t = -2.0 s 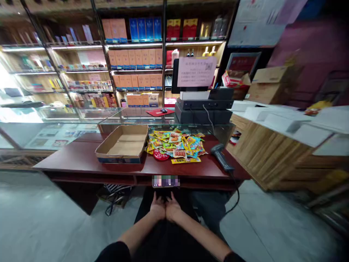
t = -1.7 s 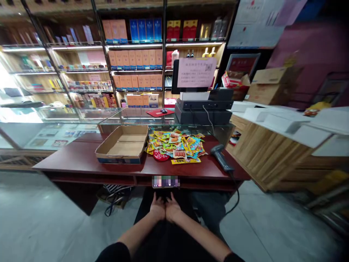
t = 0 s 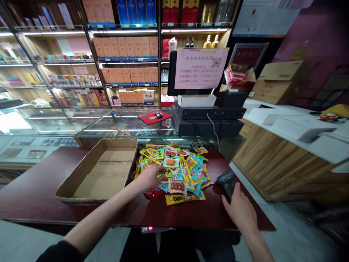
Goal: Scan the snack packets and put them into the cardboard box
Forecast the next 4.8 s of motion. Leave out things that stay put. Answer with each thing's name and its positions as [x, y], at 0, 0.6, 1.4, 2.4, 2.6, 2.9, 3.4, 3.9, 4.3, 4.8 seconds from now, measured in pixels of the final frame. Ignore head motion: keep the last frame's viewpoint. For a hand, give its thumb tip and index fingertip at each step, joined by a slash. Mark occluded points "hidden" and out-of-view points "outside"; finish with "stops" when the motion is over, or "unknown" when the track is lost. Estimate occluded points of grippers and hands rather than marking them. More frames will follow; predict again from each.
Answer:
gray handheld barcode scanner: [227, 183] [201, 151] [159, 160] [165, 159] [165, 159] [165, 159] [158, 162] [177, 159] [192, 163] [187, 166]
green sausage snack packet: [171, 162] [164, 154] [148, 142] [154, 146] [154, 146] [154, 146] [102, 156] [103, 168] stops
left hand: [167, 174]/[169, 169] [163, 160]/[165, 156] [146, 143]/[145, 141] [153, 147]/[150, 146] [152, 147]/[151, 146] [152, 147]/[150, 146] [95, 153]/[94, 153] [127, 153]/[127, 153] [160, 152]/[159, 150] [161, 158]/[160, 148]
right hand: [224, 192]/[236, 182] [196, 156]/[198, 154] [153, 164]/[154, 162] [159, 163]/[160, 166] [159, 164]/[160, 166] [158, 164]/[160, 165] [149, 166]/[151, 161] [166, 162]/[168, 160] [184, 166]/[185, 165] [181, 168]/[181, 167]

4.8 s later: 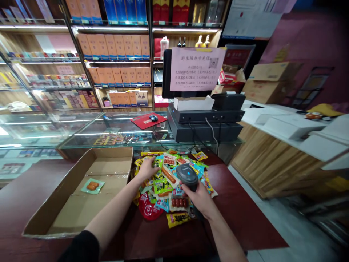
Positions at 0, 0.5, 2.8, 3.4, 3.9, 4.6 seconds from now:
gray handheld barcode scanner: [188, 179] [178, 179] [231, 227] [240, 234] [242, 235] [198, 240]
green sausage snack packet: [158, 164] [152, 159] hidden [90, 210] stops
blue mini-sausage packet: hidden hidden [191, 184] [198, 183] [185, 188] [163, 196]
left hand: [158, 169]/[156, 157] [156, 166]/[154, 160] [154, 189]/[152, 184] [196, 191]/[196, 186] unknown
right hand: [182, 184]/[182, 181] [172, 185]/[172, 182] [218, 231]/[231, 249] [228, 238]/[238, 249] [231, 239]/[238, 245] [189, 256]/[195, 249]

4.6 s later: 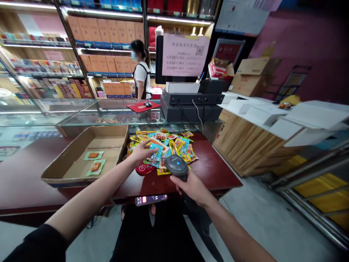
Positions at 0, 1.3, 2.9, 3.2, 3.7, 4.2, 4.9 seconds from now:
gray handheld barcode scanner: [178, 170] [148, 172] hidden [176, 139] [174, 142] [171, 140] [135, 128]
blue mini-sausage packet: [155, 149] [134, 150] hidden [100, 165] stops
small yellow mini-sausage packet: hidden hidden hidden [150, 116] [150, 116] [146, 119] [118, 106]
left hand: [159, 151]/[155, 143] [136, 145]/[134, 141] [150, 126]/[148, 127] [152, 131]/[150, 131] [147, 138]/[139, 131] [148, 134]/[146, 133] [129, 123]/[131, 123]
right hand: [171, 177]/[176, 176] [140, 180]/[145, 184] unknown

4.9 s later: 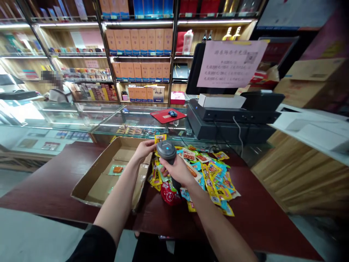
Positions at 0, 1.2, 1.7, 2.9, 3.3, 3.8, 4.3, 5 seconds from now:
gray handheld barcode scanner: [167, 154] [172, 153] [178, 156] [217, 163] [216, 164] [209, 165] [193, 170] [181, 172]
small yellow mini-sausage packet: [160, 139] [157, 138] [122, 150] [125, 169] stops
long yellow sausage packet: [190, 170] [190, 170] [190, 170] [190, 170] [191, 171] [177, 145] [173, 143] [166, 139]
left hand: [160, 144]/[161, 142] [157, 143]/[158, 141] [121, 146]/[121, 143] [185, 167]/[191, 165] [186, 169]/[190, 168] [177, 146]/[176, 144] [171, 144]/[171, 141] [166, 140]/[167, 137]
right hand: [160, 159]/[161, 159] [165, 158]/[167, 160] [169, 161]/[172, 162] [208, 165]/[210, 173] [206, 166]/[208, 171] [200, 168]/[201, 171] [187, 176]/[190, 179] [175, 176]/[174, 174]

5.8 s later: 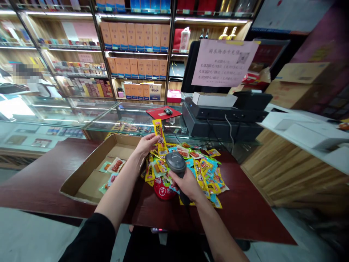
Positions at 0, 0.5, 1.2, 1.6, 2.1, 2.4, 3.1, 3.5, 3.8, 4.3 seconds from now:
gray handheld barcode scanner: [177, 166] [171, 165] [185, 163] [205, 165] [200, 167] [201, 168] [196, 165] [186, 159] stops
long yellow sausage packet: [159, 136] [114, 142] [137, 152] stops
yellow sausage packet: hidden hidden hidden [169, 159] [169, 159] [169, 159] [169, 153] [171, 146] stops
left hand: [160, 137]/[161, 135] [120, 139]/[122, 136] [145, 139]/[146, 135] [173, 145]/[173, 141] [172, 153]/[173, 150] [161, 160]/[168, 156] [168, 152]/[165, 151] [172, 151]/[171, 147] stops
right hand: [169, 172]/[170, 172] [162, 171]/[166, 175] [176, 168]/[180, 173] [197, 169]/[199, 174] [193, 170]/[194, 174] [193, 171]/[195, 176] [188, 169]/[192, 173] [178, 165]/[181, 170] [176, 164]/[179, 168] [175, 164]/[178, 168]

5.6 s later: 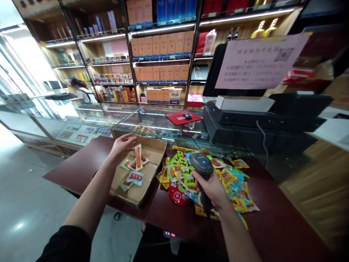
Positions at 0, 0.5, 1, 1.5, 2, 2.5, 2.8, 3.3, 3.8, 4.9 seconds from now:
gray handheld barcode scanner: [202, 168] [220, 171] [221, 173] [219, 173] [211, 175] [202, 173] [202, 173] [202, 173] [204, 173] [207, 169]
lime green snack packet: [190, 181] [190, 181] [190, 181] [192, 179] [184, 153] [185, 150] [185, 150] [185, 150] [183, 149] hidden
left hand: [137, 138]/[135, 135] [189, 149]/[187, 145] [197, 181]/[200, 170] [193, 183]/[198, 173] [186, 155]/[182, 153] [184, 152]/[181, 150] [184, 152]/[180, 148] [184, 152]/[180, 149] [182, 150]/[179, 147] [162, 144]/[161, 142]
right hand: [192, 171]/[195, 178] [208, 174]/[211, 180] [211, 175]/[214, 182] [209, 175]/[211, 181] [202, 178]/[205, 182] [194, 178]/[196, 180] [194, 177]/[197, 181] [193, 178]/[197, 181] [195, 178]/[198, 179] [196, 173]/[200, 179]

